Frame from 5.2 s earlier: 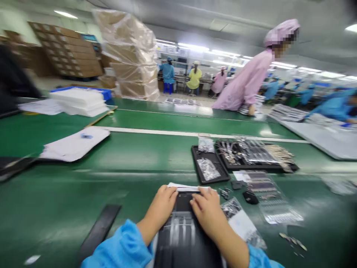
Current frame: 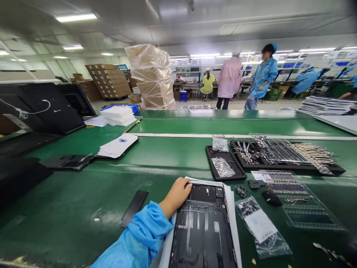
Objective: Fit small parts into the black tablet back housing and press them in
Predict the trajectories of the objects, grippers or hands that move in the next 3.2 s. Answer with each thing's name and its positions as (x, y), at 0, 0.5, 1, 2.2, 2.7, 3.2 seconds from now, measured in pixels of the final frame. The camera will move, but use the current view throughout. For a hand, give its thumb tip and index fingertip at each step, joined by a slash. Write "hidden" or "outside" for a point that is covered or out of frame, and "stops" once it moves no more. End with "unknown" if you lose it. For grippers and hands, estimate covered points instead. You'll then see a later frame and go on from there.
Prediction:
small thin metal strip part: hidden hidden hidden (178, 233) (193, 213) (250, 249)
left hand: (190, 184)/(191, 180) (190, 184)/(191, 181) (191, 184)/(193, 188) (169, 229)/(177, 230) (178, 231)/(183, 215) (174, 213)/(180, 207)

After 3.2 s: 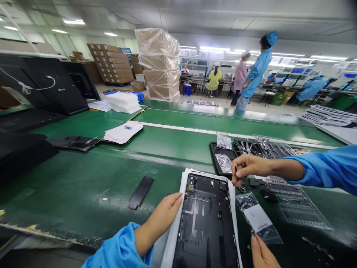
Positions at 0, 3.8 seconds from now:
left hand: (183, 199)/(187, 194) (196, 180)/(196, 179)
right hand: (234, 175)/(232, 179) (223, 207)/(217, 199)

